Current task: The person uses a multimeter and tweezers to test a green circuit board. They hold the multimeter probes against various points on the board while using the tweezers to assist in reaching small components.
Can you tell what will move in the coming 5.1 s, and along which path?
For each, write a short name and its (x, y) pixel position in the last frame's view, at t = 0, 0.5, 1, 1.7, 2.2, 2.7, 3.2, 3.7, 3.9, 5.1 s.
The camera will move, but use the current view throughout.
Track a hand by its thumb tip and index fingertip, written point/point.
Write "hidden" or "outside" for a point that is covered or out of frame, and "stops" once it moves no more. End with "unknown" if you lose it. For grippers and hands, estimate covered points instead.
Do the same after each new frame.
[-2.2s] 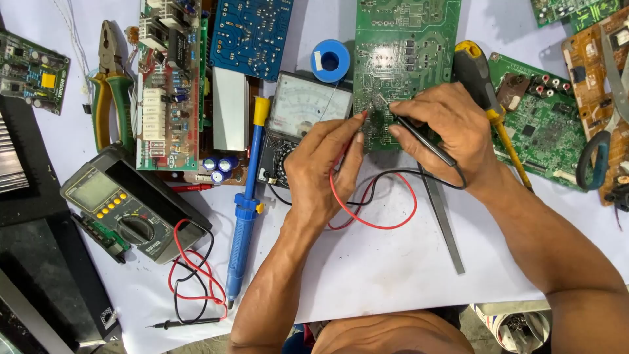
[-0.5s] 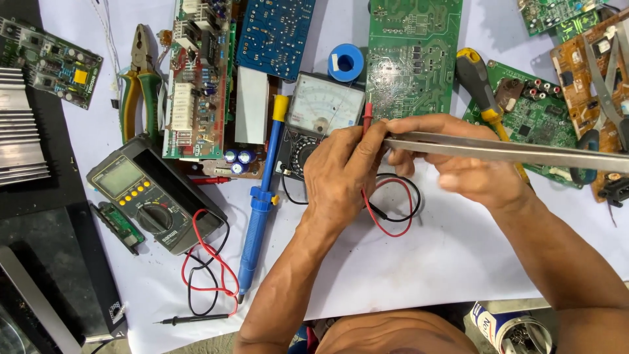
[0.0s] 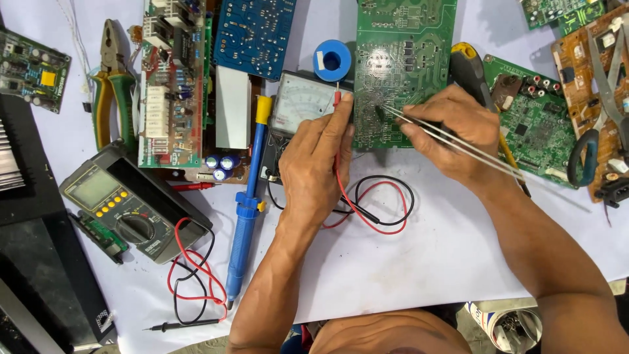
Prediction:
red multimeter probe with lead: (338, 133) (338, 141) (334, 141) (336, 143) (335, 143) (336, 143) (337, 143) (338, 142) (335, 144) (334, 146)
long metal tweezers: (477, 154) (483, 149) (478, 150) (464, 146) (472, 149) (487, 148) (463, 154) (470, 154) (469, 155) (478, 156)
left hand: (347, 124)/(352, 97) (361, 130)/(364, 107) (357, 128)/(360, 116) (359, 127)/(362, 119) (360, 127)/(363, 118) (360, 127)/(364, 118) (361, 127)/(365, 118) (362, 127)/(365, 116) (359, 128)/(363, 119) (357, 141)/(358, 133)
right hand: (402, 124)/(408, 115) (394, 129)/(397, 122) (394, 128)/(396, 121) (397, 125)/(397, 117) (399, 118)/(401, 107) (401, 118)/(402, 114) (395, 118)/(398, 107) (393, 129)/(393, 118) (395, 127)/(396, 119) (390, 145)/(392, 138)

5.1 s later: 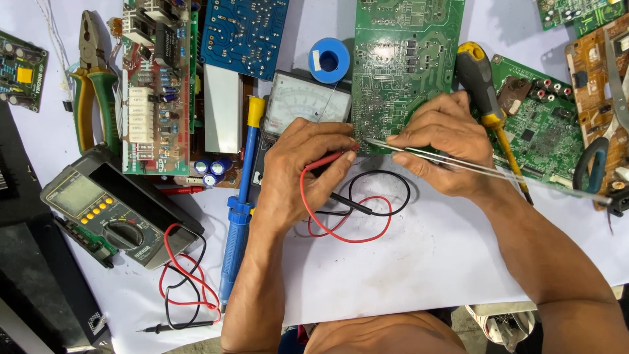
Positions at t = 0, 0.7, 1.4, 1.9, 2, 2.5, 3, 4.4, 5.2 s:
red multimeter probe with lead: (331, 158) (330, 160) (330, 159) (331, 159) (332, 159) (331, 159) (332, 159) (376, 161) (350, 162)
long metal tweezers: (484, 170) (481, 169) (472, 173) (476, 167) (478, 160) (477, 166) (469, 164) (463, 166) (471, 167)
left hand: (355, 153)/(357, 145) (354, 156)/(356, 147) (356, 155)/(356, 146) (356, 153)/(357, 147) (357, 155)/(355, 146) (359, 153)/(357, 147) (358, 153)/(356, 146) (377, 162)/(389, 159) (363, 146)/(363, 133)
right hand: (391, 155)/(393, 147) (388, 153)/(390, 144) (396, 131)/(398, 118) (396, 133)/(397, 119) (396, 136)/(396, 122) (392, 142)/(392, 127) (396, 132)/(395, 113) (389, 138)/(390, 119) (393, 138)/(394, 123)

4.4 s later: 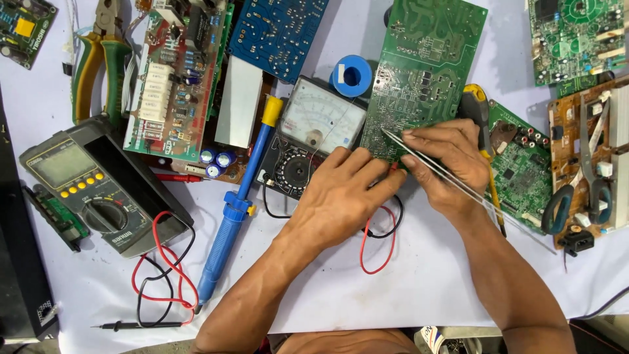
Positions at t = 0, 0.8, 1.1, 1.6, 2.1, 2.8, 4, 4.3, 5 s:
red multimeter probe with lead: (388, 174) (364, 172) (358, 166) (357, 164) (359, 163) (355, 158) (359, 146) (363, 149) (363, 173)
long metal tweezers: (466, 190) (472, 191) (468, 194) (470, 189) (462, 191) (474, 190) (457, 200) (467, 191) (467, 200)
left hand: (389, 176)/(401, 174) (377, 158)/(381, 146) (372, 146)/(375, 132) (375, 146)/(378, 133) (376, 145)/(378, 132) (370, 140)/(370, 125) (383, 134)/(387, 121) (387, 142)/(390, 129) (389, 152)/(390, 135)
right hand: (402, 155)/(404, 138) (405, 156)/(407, 142) (404, 154)/(405, 140) (406, 150)/(407, 137) (406, 149)/(409, 134) (409, 148)/(410, 134) (407, 149)/(415, 134) (412, 150)/(415, 138) (413, 148)/(416, 136)

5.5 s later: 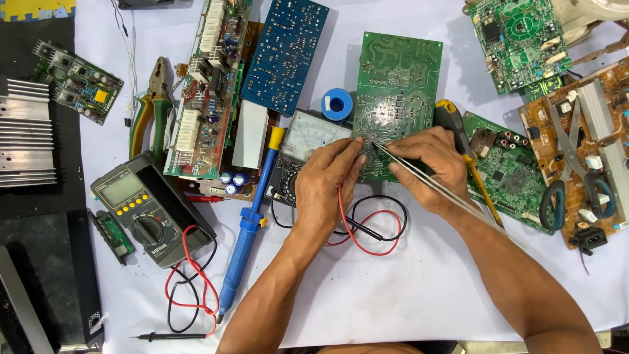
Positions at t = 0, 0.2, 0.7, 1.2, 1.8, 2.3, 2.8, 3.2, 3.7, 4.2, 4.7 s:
long metal tweezers: (444, 191) (446, 196) (445, 188) (449, 196) (449, 193) (451, 195) (451, 193) (452, 193) (459, 188) (447, 192) (460, 189)

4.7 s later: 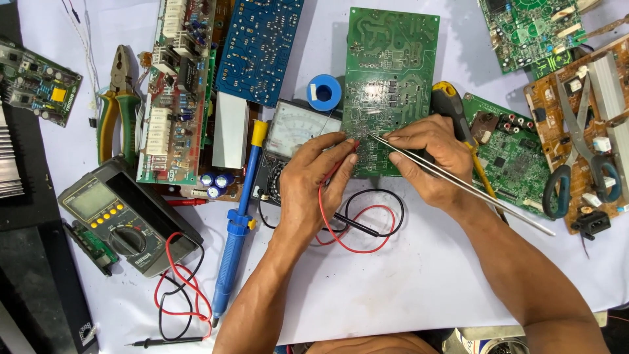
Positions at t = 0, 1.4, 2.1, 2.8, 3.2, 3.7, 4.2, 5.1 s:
long metal tweezers: (461, 184) (471, 186) (457, 186) (476, 182) (469, 181) (450, 186) (452, 184) (439, 188)
left hand: (355, 156)/(356, 142) (352, 167)/(353, 155) (352, 162)/(356, 149) (348, 172)/(352, 163) (348, 171)/(352, 160) (344, 161)/(347, 150) (351, 160)/(352, 146) (343, 150)/(343, 137)
right hand: (389, 152)/(389, 144) (387, 162)/(385, 156) (386, 155)/(383, 147) (388, 167)/(386, 167) (383, 166)/(382, 163) (380, 160)/(377, 151) (380, 159)/(377, 148) (375, 158)/(371, 143)

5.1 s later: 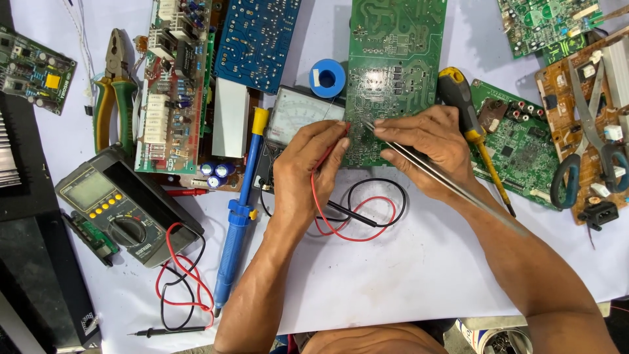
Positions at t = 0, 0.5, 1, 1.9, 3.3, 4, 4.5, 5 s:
red multimeter probe with lead: (328, 151) (327, 151) (323, 151) (322, 155) (317, 151) (315, 154) (318, 149) (320, 147)
left hand: (348, 140)/(348, 125) (346, 136)/(346, 121) (338, 140)/(340, 129) (341, 147)/(342, 141) (337, 142)/(337, 133) (336, 145)/(336, 142) (338, 140)/(337, 129) (340, 138)/(338, 126)
right hand: (380, 148)/(376, 132) (388, 141)/(387, 127) (382, 156)/(375, 142) (388, 148)/(384, 140) (382, 154)/(376, 140) (373, 168)/(365, 159) (382, 150)/(376, 137) (385, 146)/(381, 138)

